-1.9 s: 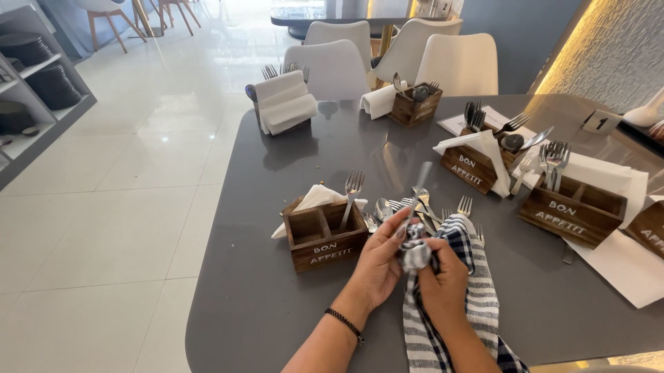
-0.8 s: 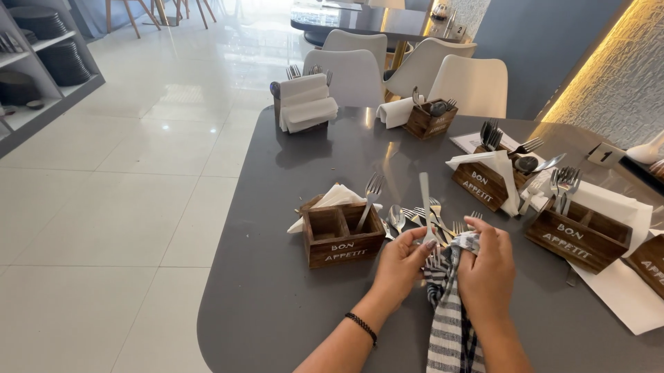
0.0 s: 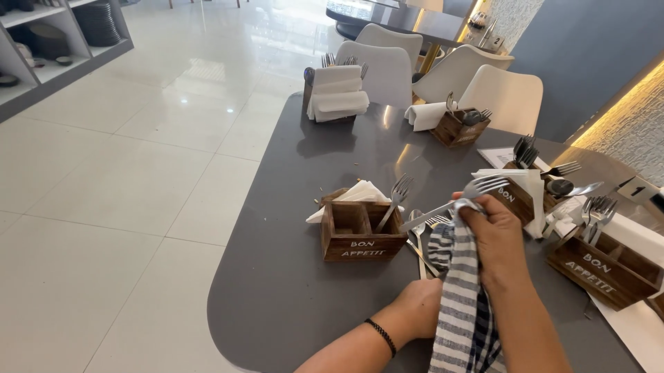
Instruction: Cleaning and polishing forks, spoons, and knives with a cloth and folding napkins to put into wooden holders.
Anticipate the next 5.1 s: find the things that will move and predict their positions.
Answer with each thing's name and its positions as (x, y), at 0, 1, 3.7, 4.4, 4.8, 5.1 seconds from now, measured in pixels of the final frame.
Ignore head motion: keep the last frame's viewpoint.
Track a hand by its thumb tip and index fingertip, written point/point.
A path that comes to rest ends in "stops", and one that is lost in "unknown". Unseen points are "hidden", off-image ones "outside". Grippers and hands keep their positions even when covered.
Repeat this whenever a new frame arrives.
striped cloth: (460, 290) (458, 295) (410, 303) (440, 327) (474, 307) (472, 323)
steel fork: (454, 203) (411, 204) stops
steel fork: hidden hidden (384, 268) (408, 286) (437, 330) (416, 332)
left hand: (459, 309)/(458, 298) (458, 301)/(462, 307) (361, 259)/(378, 247) (359, 293)/(394, 269) (433, 344)/(442, 313) (419, 342)/(418, 311)
right hand: (465, 205)/(462, 193) (464, 219)/(466, 212) (377, 342)/(370, 341) (453, 305)/(454, 260) (469, 288)/(475, 256) (504, 294)/(511, 271)

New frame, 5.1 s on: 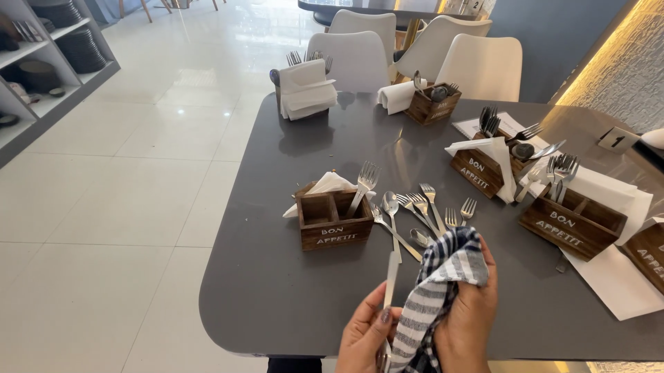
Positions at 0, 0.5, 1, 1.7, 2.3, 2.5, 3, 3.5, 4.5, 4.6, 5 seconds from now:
striped cloth: (436, 290) (413, 325) (401, 332) (421, 330) (431, 312) (405, 316) (441, 312) (419, 322) (415, 316) stops
steel fork: (361, 191) (361, 191) (361, 191) (361, 191) (361, 191) (361, 191) (361, 191) (361, 191) (365, 176) stops
steel fork: (388, 306) (363, 267) (372, 270) (367, 270) (422, 322) (412, 297) (427, 309) (341, 187) hidden hidden hidden
steel fork: (359, 189) (359, 189) (359, 189) (359, 189) (359, 189) (359, 189) (359, 189) (359, 189) (365, 176) stops
left hand: (390, 314)/(390, 286) (348, 264)/(378, 250) (372, 279)/(388, 277) (362, 281)/(379, 277) (405, 349)/(403, 308) (392, 326)/(382, 277) (417, 350)/(415, 325) (356, 181)/(340, 156) (374, 183)/(356, 156) (366, 172)/(362, 155) (363, 176)/(363, 153)
right hand: (461, 259)/(469, 236) (378, 335)/(381, 302) (387, 323)/(392, 302) (437, 320)/(444, 297) (441, 292)/(441, 269) (397, 319)/(406, 285) (455, 292)/(452, 269) (425, 297)/(439, 270) (420, 295)/(434, 266) stops

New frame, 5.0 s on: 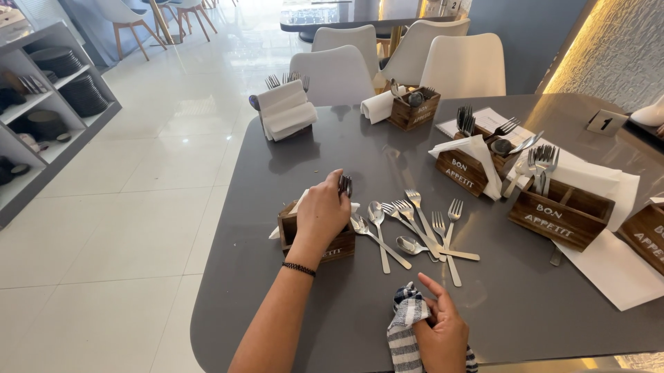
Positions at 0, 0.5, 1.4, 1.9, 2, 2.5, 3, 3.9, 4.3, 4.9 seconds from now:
left hand: (342, 191)/(339, 169) (359, 191)/(346, 177) (359, 200)/(352, 164) (347, 193)/(336, 176) (347, 192)/(335, 174) (340, 187)/(340, 181) (355, 188)/(345, 184) (341, 188)/(335, 183) (336, 186)/(324, 174) (326, 173)/(317, 175)

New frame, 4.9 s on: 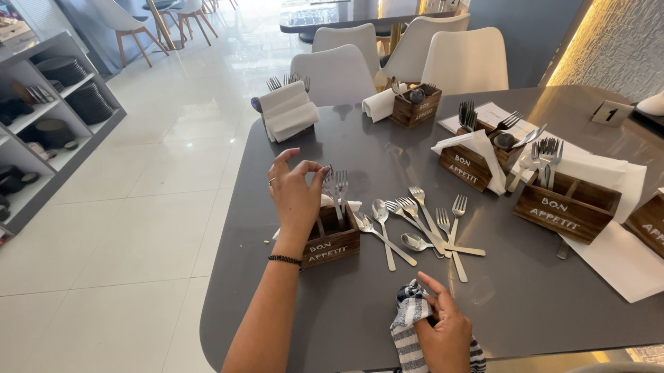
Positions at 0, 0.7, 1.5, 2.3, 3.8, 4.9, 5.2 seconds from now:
striped cloth: (410, 326) (409, 327) (410, 326) (409, 326) (414, 330) (424, 331) (397, 323)
pair of steel forks: (416, 222) (416, 222) (416, 222) (416, 222) (428, 224) (401, 256) (390, 253)
left hand: (327, 172)/(318, 174) (326, 179)/(324, 178) (332, 180)/(331, 171) (343, 179)/(347, 174) (413, 216)/(420, 210) (400, 261)/(397, 256) (390, 261)/(391, 258)
right hand: (413, 304)/(423, 274) (413, 305)/(422, 275) (414, 306)/(422, 275) (414, 307)/(422, 275) (418, 314)/(421, 278) (437, 285)/(435, 273) (403, 290)/(417, 271)

